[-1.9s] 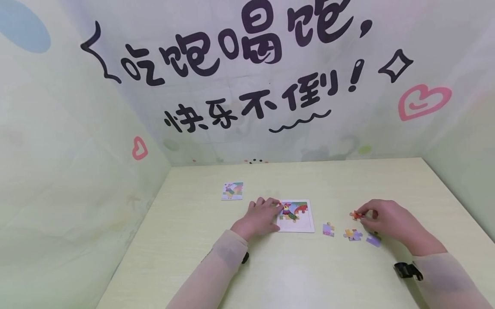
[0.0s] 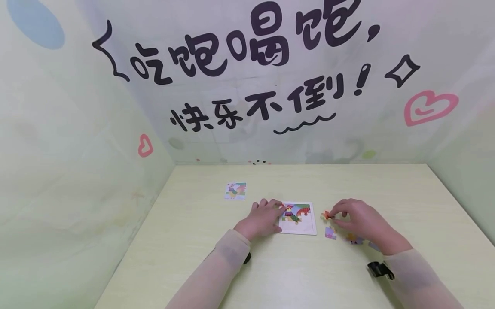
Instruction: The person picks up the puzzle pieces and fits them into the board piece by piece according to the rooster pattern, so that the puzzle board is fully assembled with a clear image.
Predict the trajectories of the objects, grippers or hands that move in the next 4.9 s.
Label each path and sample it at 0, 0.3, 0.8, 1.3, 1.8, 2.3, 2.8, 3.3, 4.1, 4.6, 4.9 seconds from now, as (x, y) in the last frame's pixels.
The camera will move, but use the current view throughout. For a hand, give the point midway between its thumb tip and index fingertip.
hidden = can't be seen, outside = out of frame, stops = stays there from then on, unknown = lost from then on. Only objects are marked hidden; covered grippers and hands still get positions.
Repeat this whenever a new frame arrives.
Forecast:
red-orange rooster tail puzzle piece: (326, 215) (322, 216) (314, 214) (311, 214) (308, 213) stops
right hand: (334, 223) (329, 222) (321, 220) (319, 220) (316, 219) (314, 220) (310, 222) (310, 222) (309, 222) (317, 223) (322, 225)

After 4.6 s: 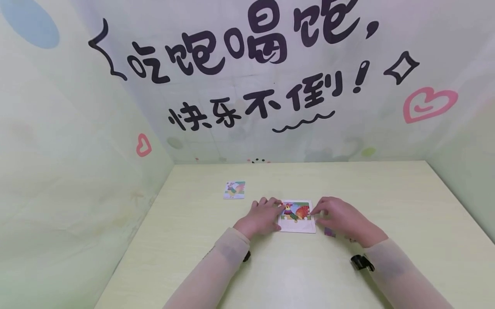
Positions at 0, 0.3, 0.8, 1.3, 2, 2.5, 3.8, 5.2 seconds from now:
purple and pink corner puzzle piece: (329, 232) (329, 232) (329, 232) (329, 232) (329, 231) (329, 231) (323, 225) (308, 222)
right hand: (316, 221) (322, 223) (328, 226) (331, 230) (331, 234) (331, 234) (326, 228) (311, 224)

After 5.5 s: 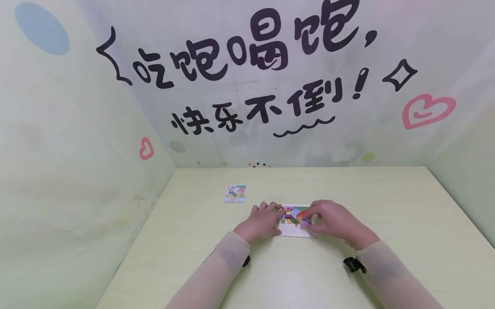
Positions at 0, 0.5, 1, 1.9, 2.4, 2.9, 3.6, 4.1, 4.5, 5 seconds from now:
purple and pink corner puzzle piece: (305, 224) (300, 223) (295, 223) (288, 227) stops
right hand: (307, 226) (302, 225) (296, 227) (290, 229) (289, 230) (291, 229) (290, 229) (294, 227) (306, 224) (317, 222)

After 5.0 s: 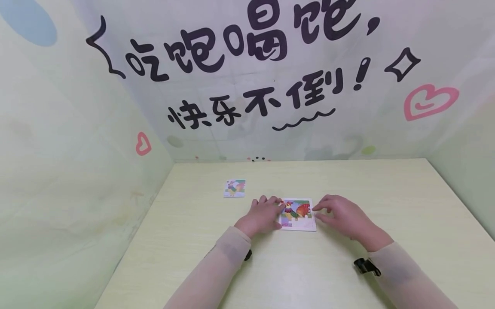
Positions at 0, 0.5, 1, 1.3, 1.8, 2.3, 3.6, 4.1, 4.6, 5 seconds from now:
yellow and purple puzzle piece: (357, 234) (357, 234) (357, 234) (357, 234) (357, 234) (357, 234) (350, 229) (345, 226) (334, 225) (328, 227)
right hand: (317, 216) (326, 216) (334, 216) (338, 216) (340, 220) (346, 231) (353, 232) (347, 228) (337, 227) (330, 230)

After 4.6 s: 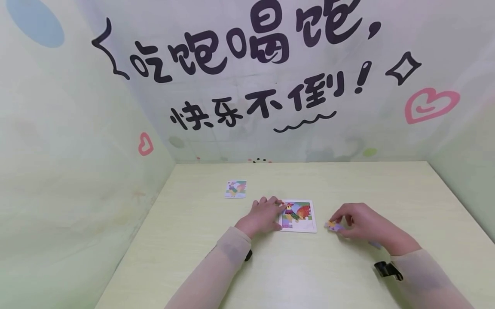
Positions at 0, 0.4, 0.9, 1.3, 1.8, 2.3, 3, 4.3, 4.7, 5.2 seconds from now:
yellow and purple puzzle piece: (334, 227) (328, 228) (320, 226) (314, 225) (307, 224) (301, 224) (298, 222) stops
right hand: (337, 229) (331, 231) (322, 229) (316, 229) (310, 229) (306, 228) (302, 229) (301, 228) (306, 226) (319, 221)

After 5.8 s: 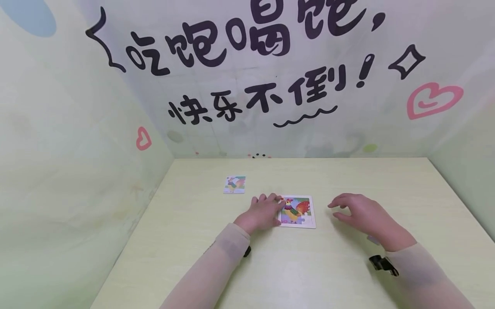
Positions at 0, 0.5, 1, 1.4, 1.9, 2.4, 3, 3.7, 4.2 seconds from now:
purple and green corner puzzle piece: (374, 238) (374, 238) (374, 238) (374, 238) (374, 238) (373, 235) (373, 236) (359, 225) (343, 222)
right hand: (334, 214) (347, 215) (360, 221) (367, 224) (370, 232) (374, 237) (377, 241) (363, 228) (348, 224)

